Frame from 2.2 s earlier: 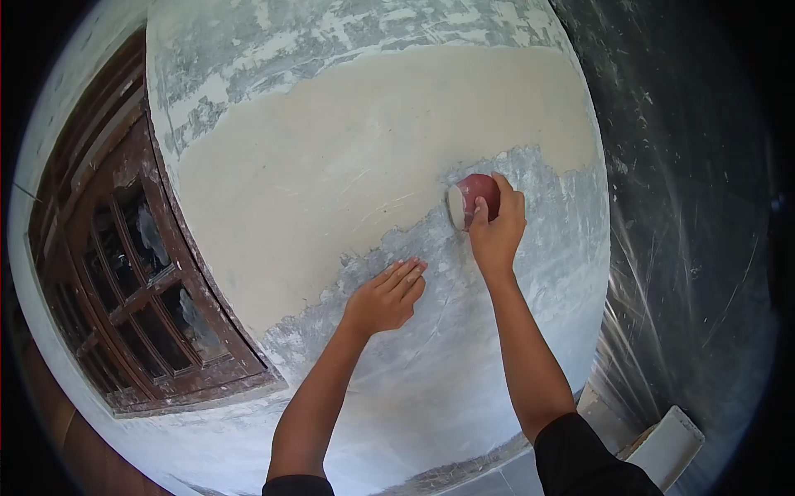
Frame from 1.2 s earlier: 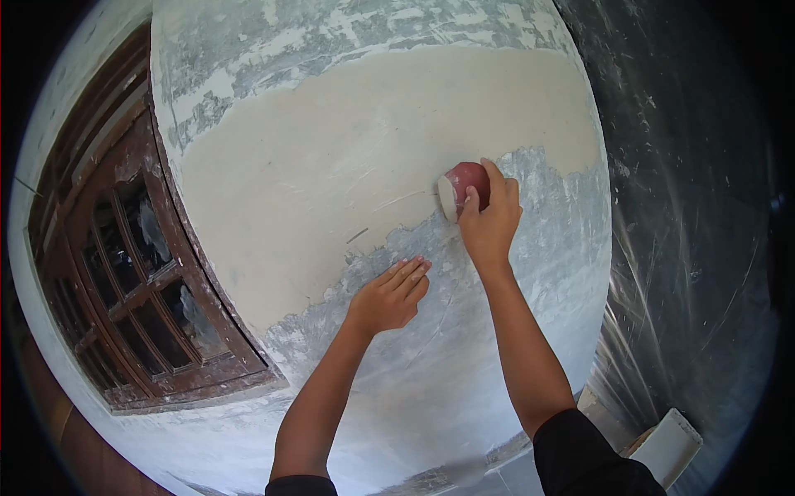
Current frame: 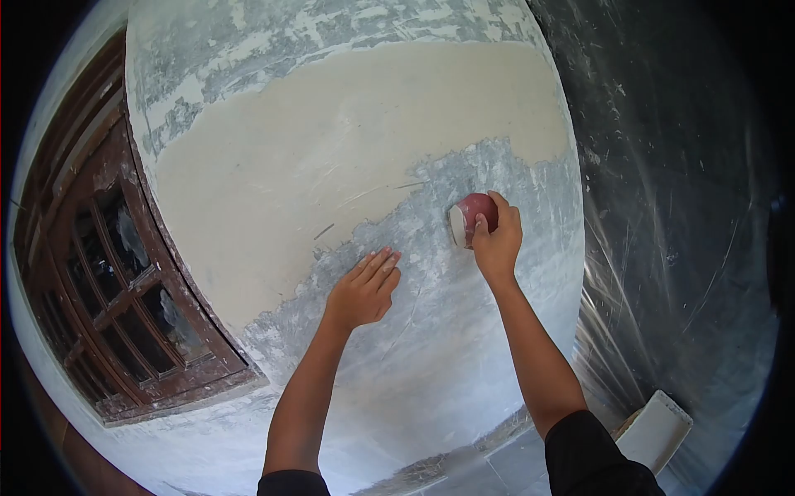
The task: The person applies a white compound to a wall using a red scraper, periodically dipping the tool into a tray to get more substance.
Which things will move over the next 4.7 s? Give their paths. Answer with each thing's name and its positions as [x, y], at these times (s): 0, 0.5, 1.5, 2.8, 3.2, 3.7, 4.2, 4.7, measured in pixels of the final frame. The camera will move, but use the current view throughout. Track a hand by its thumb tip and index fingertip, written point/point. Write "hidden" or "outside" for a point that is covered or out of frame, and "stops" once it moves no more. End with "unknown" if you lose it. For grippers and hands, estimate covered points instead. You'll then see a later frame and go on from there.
red scraper: [473, 218] [562, 252] [668, 360] [625, 478] [623, 478] [633, 472] [647, 460] [639, 458]
left hand: [385, 288]/[395, 273] [510, 304]/[519, 287] [633, 383]/[632, 383] [610, 468]/[605, 473] [610, 467]/[610, 468] stops
right hand: [481, 218]/[492, 192] [576, 252]/[580, 230] [678, 360]/[684, 346] [631, 477]/[631, 471] [628, 478]/[628, 472] [639, 470]/[641, 463] [654, 459]/[656, 453] [644, 458]/[646, 451]

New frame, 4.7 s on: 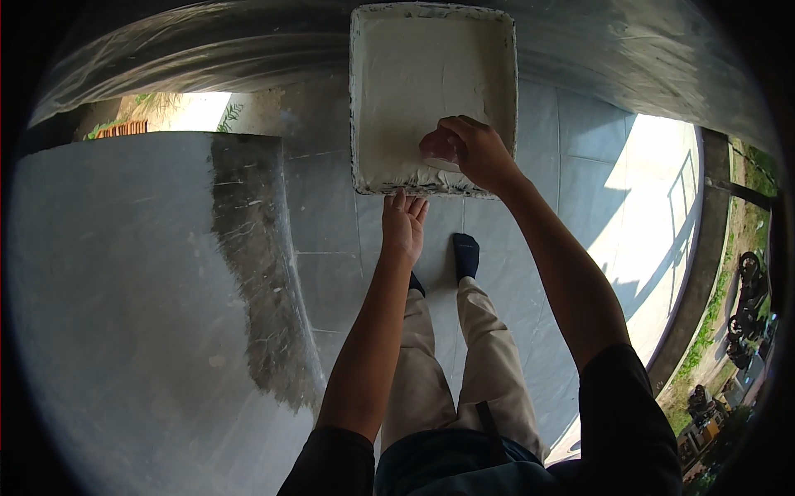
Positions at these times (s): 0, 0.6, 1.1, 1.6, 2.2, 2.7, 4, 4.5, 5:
red scraper: [440, 148] [443, 154] [440, 163] [447, 166] [457, 154] [391, 120] hidden hidden hidden
left hand: [397, 188]/[404, 181] [404, 191]/[412, 184] [404, 189]/[414, 182] [401, 187]/[412, 182] [405, 185]/[411, 184] [322, 180]/[329, 188] unknown
right hand: [452, 140]/[442, 125] [454, 145]/[443, 132] [446, 155]/[435, 140] [448, 152]/[435, 137] [461, 137]/[449, 120] [405, 93]/[387, 85] unknown

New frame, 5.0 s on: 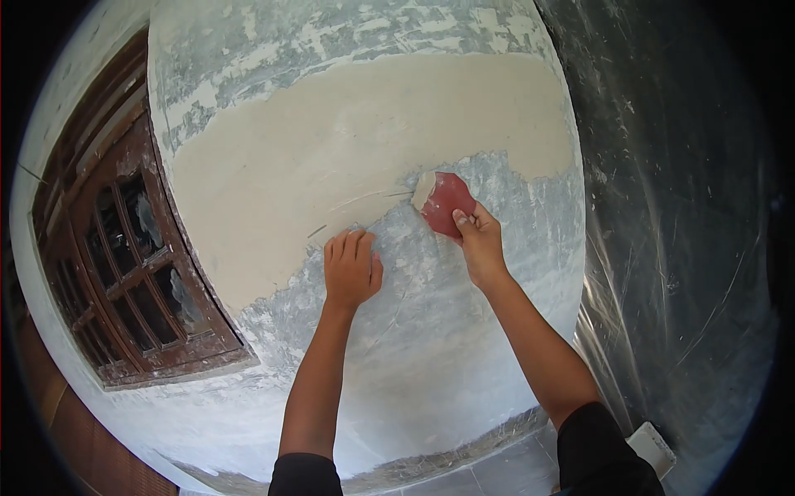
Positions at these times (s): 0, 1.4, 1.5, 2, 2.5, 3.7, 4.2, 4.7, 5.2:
red scraper: [443, 203] [396, 190] [420, 169] [446, 159] [404, 191] [466, 171] [413, 193] [380, 191] [387, 181]
left hand: [374, 255]/[372, 235] [396, 266]/[409, 239] [395, 266]/[408, 239] [395, 266]/[409, 239] [394, 267]/[408, 241] [396, 267]/[408, 242] [397, 272]/[410, 249] stops
right hand: [456, 210]/[449, 197] [405, 189]/[409, 146] [427, 168]/[434, 128] [449, 157]/[470, 125] [409, 189]/[418, 155] [454, 168]/[473, 145] [416, 190]/[431, 164] [382, 190]/[395, 162] [390, 178]/[404, 152]

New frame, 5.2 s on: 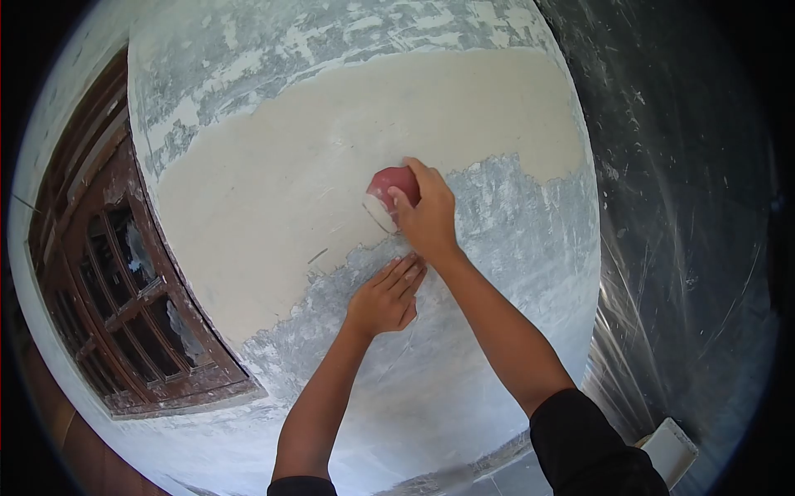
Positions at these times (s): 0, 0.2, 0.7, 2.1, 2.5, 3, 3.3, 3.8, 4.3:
red scraper: [391, 196] [486, 163] [481, 159] [488, 175] [466, 172] [437, 173] [369, 206] [398, 212] [425, 209]
right hand: [395, 192]/[409, 161] [490, 158]/[511, 136] [480, 156]/[502, 135] [492, 169]/[513, 153] [471, 165]/[490, 145] [440, 166]/[460, 145] [371, 204]/[379, 171] [400, 209]/[409, 177] [429, 203]/[437, 176]

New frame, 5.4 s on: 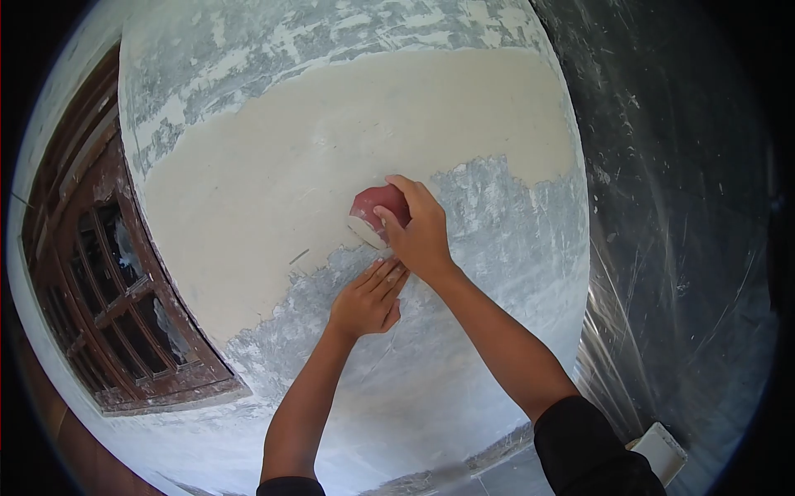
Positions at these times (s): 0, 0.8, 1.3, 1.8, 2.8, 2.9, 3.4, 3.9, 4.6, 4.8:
red scraper: [379, 215] [468, 167] [490, 168] [459, 176] [491, 170] [432, 188] [393, 212] [379, 212] [472, 184] [398, 217]
left hand: [392, 298]/[405, 272] [394, 297]/[405, 271] [394, 297]/[406, 270] [413, 299]/[427, 270] [416, 290]/[437, 261] [416, 291]/[437, 261] [411, 295]/[427, 264] [411, 296]/[425, 268] [417, 294]/[431, 265] [412, 297]/[425, 268]
right hand: [379, 211]/[389, 182] [468, 163]/[490, 144] [493, 162]/[512, 149] [465, 170]/[484, 151] [490, 165]/[508, 146] [438, 182]/[452, 156] [396, 213]/[403, 182] [388, 207]/[396, 178] [473, 180]/[491, 159] [402, 215]/[410, 188]

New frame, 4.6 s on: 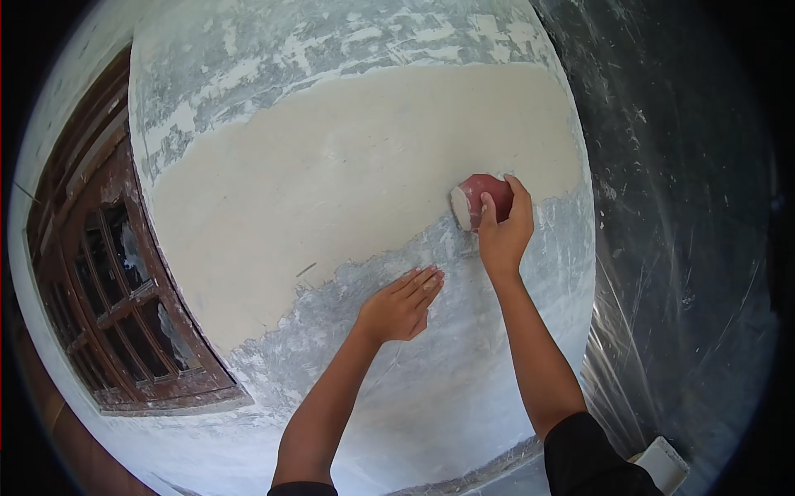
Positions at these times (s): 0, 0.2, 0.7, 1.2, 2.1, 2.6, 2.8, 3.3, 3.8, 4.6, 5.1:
red scraper: [481, 201] [406, 233] [452, 209] [470, 187] [480, 196] [522, 185] [442, 216] [487, 223] [364, 271] [333, 295] [320, 285]
left hand: [423, 310]/[438, 281] [418, 313]/[432, 284] [421, 310]/[439, 281] [422, 309]/[441, 278] [423, 306]/[442, 276] [422, 306]/[441, 277] [423, 305]/[442, 277] [417, 308]/[435, 279] [312, 325]/[311, 293] [297, 339]/[288, 312] [299, 338]/[285, 311]
right hand: [481, 197]/[500, 176] [410, 231]/[419, 204] [458, 201]/[475, 180] [478, 178]/[493, 159] [488, 190]/[505, 171] [528, 179]/[547, 167] [450, 211]/[462, 183] [495, 217]/[510, 201] [370, 267]/[386, 252] [346, 299]/[367, 297] [329, 284]/[349, 278]

